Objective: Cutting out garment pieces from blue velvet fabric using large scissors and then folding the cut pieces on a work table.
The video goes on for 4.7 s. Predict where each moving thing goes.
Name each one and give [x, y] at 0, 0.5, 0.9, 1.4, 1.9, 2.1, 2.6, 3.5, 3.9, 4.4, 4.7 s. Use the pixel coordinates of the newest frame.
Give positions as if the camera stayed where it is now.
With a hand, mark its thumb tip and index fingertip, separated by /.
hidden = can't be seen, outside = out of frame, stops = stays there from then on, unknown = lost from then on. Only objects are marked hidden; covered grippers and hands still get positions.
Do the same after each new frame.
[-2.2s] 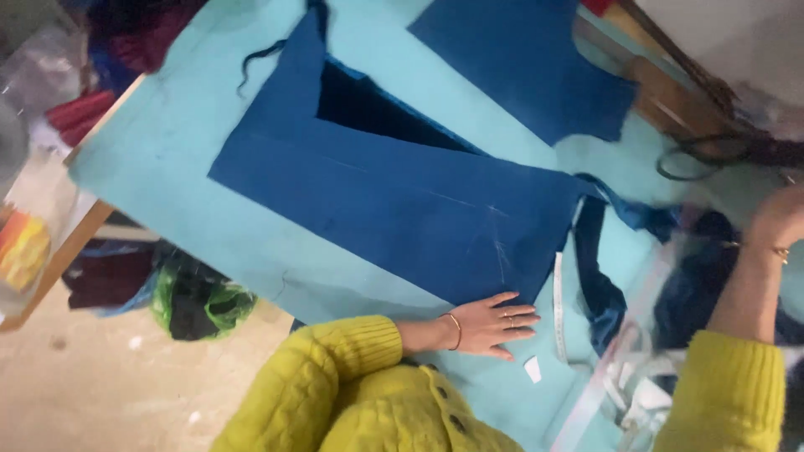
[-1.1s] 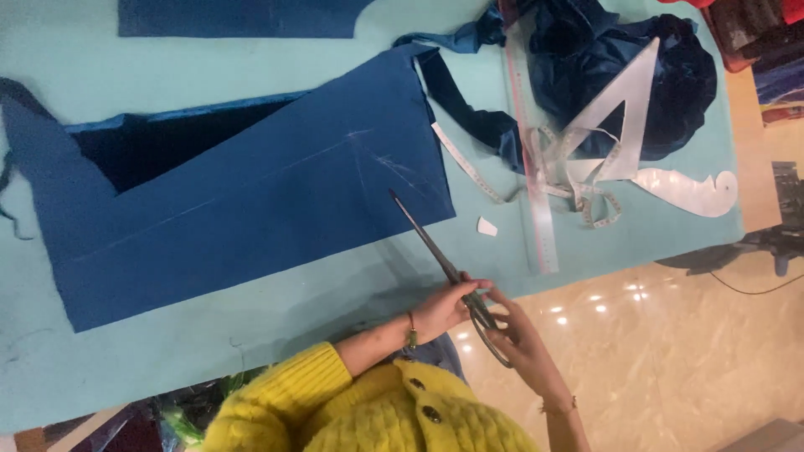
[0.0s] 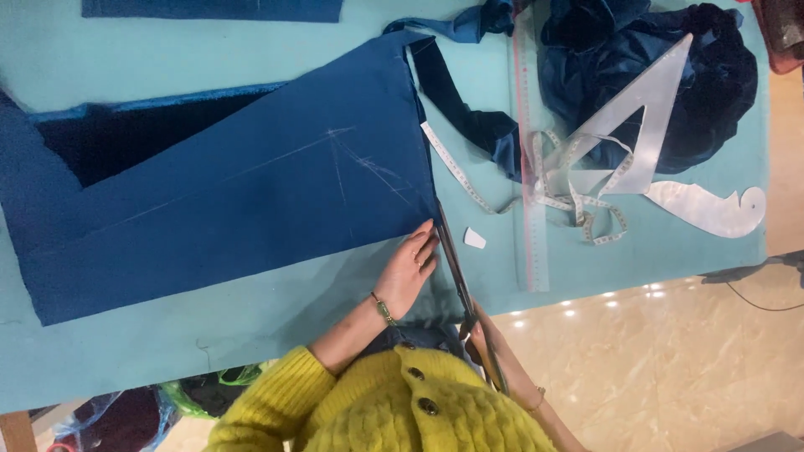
large black tailor's scissors: [467, 301] [466, 296] [466, 292] [472, 290] [473, 277] [476, 273] [482, 254] [487, 221] [478, 201] [461, 190] [462, 186]
right hand: [471, 327]/[461, 299] [468, 320]/[466, 288] [466, 318]/[458, 287] [475, 315]/[464, 285] [477, 301]/[467, 269] [482, 297]/[466, 266] [488, 270]/[477, 252] [496, 236]/[486, 220] [492, 221]/[481, 205] [460, 203]/[448, 183] [466, 203]/[454, 180]

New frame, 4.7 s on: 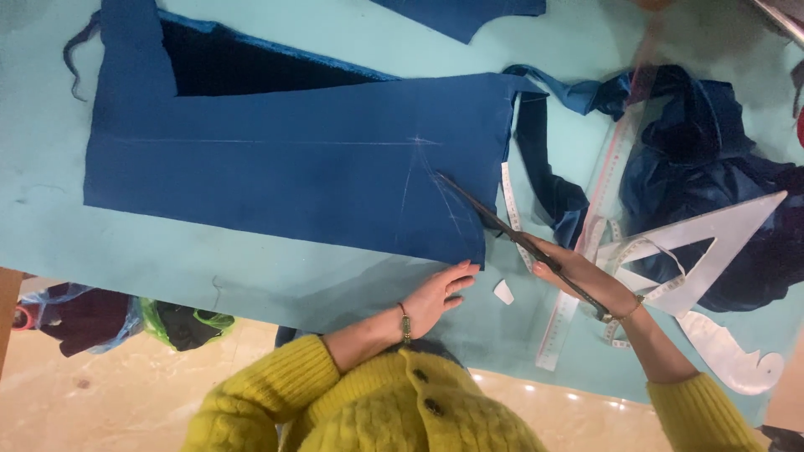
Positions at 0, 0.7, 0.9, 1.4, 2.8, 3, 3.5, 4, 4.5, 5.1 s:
large black tailor's scissors: [521, 241] [510, 237] [509, 238] [494, 238] [457, 244] [456, 242] [448, 239] [456, 243] [484, 257] [482, 230]
blue velvet sleeve piece: [299, 190] [298, 190] [297, 188] [290, 187] [266, 188] [265, 187] [265, 185] [274, 187] [357, 178] [259, 192]
left hand: [468, 263]/[482, 267] [459, 262]/[474, 262] [447, 267]/[463, 262] [433, 263]/[455, 271] [384, 269]/[408, 277] [382, 270]/[402, 278] [378, 268]/[395, 279] [377, 273]/[396, 275] [411, 261]/[411, 270] [439, 244]/[421, 181]
right hand: [522, 259]/[513, 231] [508, 252]/[503, 229] [507, 250]/[504, 234] [495, 252]/[484, 238] [451, 254]/[446, 242] [448, 251]/[444, 243] [448, 251]/[434, 268] [458, 252]/[449, 273] [485, 268]/[477, 292] [496, 245]/[477, 236]

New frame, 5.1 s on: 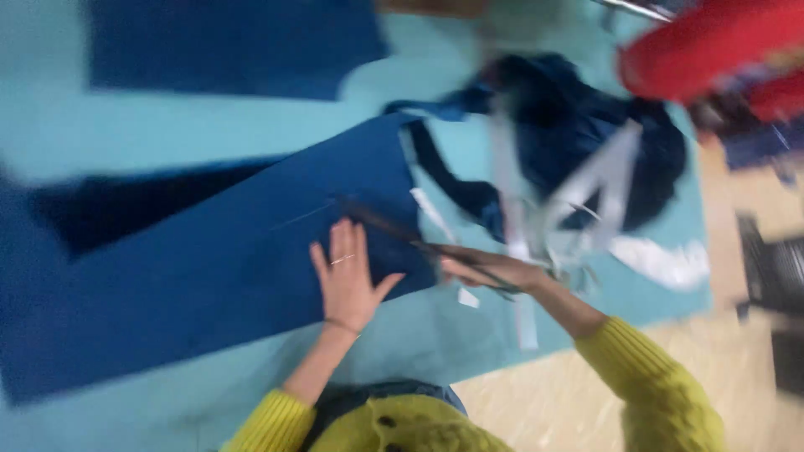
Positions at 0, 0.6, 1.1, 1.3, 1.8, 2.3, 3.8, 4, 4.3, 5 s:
large black tailor's scissors: [430, 247] [409, 175] [404, 156] [402, 157] [383, 163] [369, 171] [304, 206] [290, 212] [304, 204] [249, 229]
left hand: [400, 274]/[360, 228] [373, 254]/[358, 226] [375, 256]/[364, 228] [376, 256]/[364, 227] [373, 255]/[364, 227] [371, 255]/[361, 228] [376, 256]/[372, 237] stops
right hand: [446, 256]/[429, 253] [424, 177]/[406, 170] [422, 166]/[387, 159] [420, 167]/[384, 161] [393, 175]/[369, 164] [372, 181]/[356, 170] [293, 228]/[299, 201] [280, 240]/[281, 210] [301, 223]/[299, 201] [253, 244]/[260, 240]

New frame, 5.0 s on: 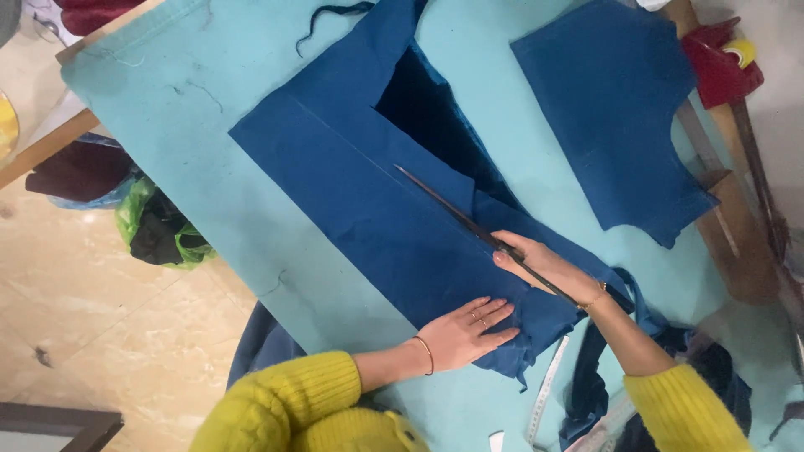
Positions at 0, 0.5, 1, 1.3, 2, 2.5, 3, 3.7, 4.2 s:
large black tailor's scissors: [492, 240] [460, 217] [449, 208] [432, 194] [400, 172] [388, 164] [420, 160] [531, 309] [472, 378]
blue velvet sleeve piece: [377, 229] [380, 231] [384, 234] [383, 235] [385, 234] [385, 233] [386, 237] [328, 214] [316, 163]
long blue velvet remnant: [471, 172] [471, 172] [471, 172] [471, 172] [471, 172] [471, 172] [466, 154] [569, 268] [569, 268]
left hand: [496, 344]/[517, 332] [488, 339]/[515, 330] [490, 343]/[516, 332] [488, 344]/[516, 333] [489, 346]/[516, 334] [486, 341]/[514, 333] [489, 348]/[500, 337] [293, 230]/[269, 208] [393, 214]/[413, 206]
right hand: [492, 257]/[477, 247] [460, 234]/[456, 213] [445, 224]/[439, 217] [427, 207]/[426, 205] [392, 180]/[399, 190] [378, 174]/[386, 184] [409, 170]/[417, 184] [529, 318]/[515, 314] [479, 399]/[457, 359]

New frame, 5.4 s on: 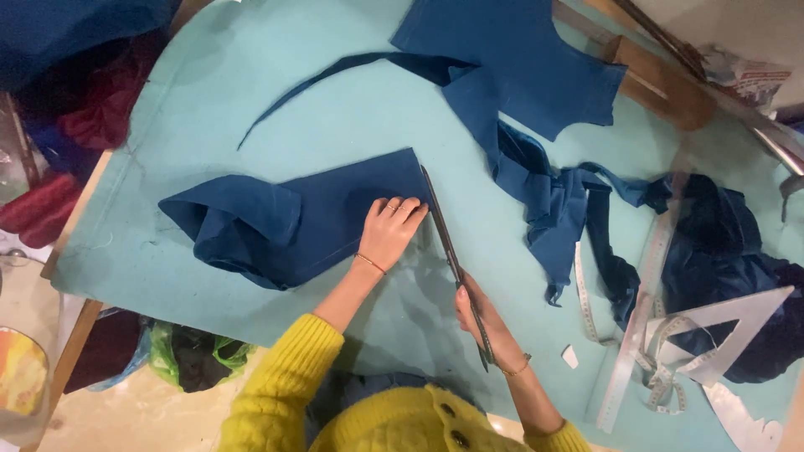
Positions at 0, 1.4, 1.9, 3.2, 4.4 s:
large black tailor's scissors: [456, 270] [453, 251] [454, 253] [498, 296] [520, 310]
left hand: [420, 208]/[423, 208] [417, 206]/[423, 205] [417, 209]/[425, 205] [387, 207]/[404, 188] [429, 256]/[434, 220]
right hand: [459, 285]/[451, 270] [444, 259]/[443, 255] [456, 258]/[438, 261] [503, 308]/[481, 288] [525, 330]/[517, 311]

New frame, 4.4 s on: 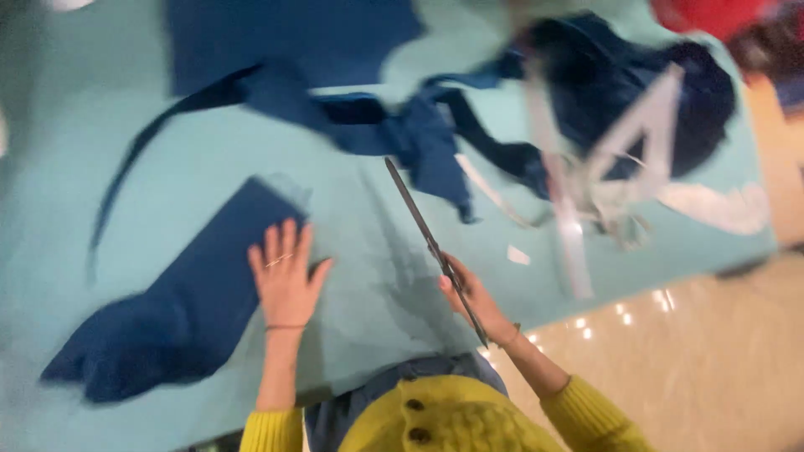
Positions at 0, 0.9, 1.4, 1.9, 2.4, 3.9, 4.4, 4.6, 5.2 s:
large black tailor's scissors: [437, 254] [697, 200] [674, 209] stops
blue velvet sleeve piece: [188, 308] [251, 274] [176, 313] [87, 333] [56, 318] stops
long blue velvet remnant: [408, 132] [408, 132] [408, 132] [408, 132] [403, 160] [315, 251] [337, 240] [360, 229] [387, 276]
clear straight ruler: [555, 169] [555, 169] [554, 190] [594, 132] [734, 157] [691, 214] stops
white measuring tape: [590, 207] [590, 207] [590, 207] [581, 215] [578, 224] stops
left hand: [330, 261]/[309, 229] [323, 269]/[265, 270] [216, 320]/[188, 294] [165, 208]/[99, 196] [417, 183]/[412, 154] [154, 253]/[147, 255] [37, 401]/[48, 375] [93, 397]/[100, 378] [167, 409]/[155, 401]
right hand: [440, 272]/[436, 256] [675, 203]/[702, 204] [577, 256]/[596, 228] [605, 252]/[626, 230] [702, 245]/[729, 233] [358, 241]/[347, 223] [527, 153]/[528, 147] [523, 198]/[520, 189] [519, 229]/[525, 228]

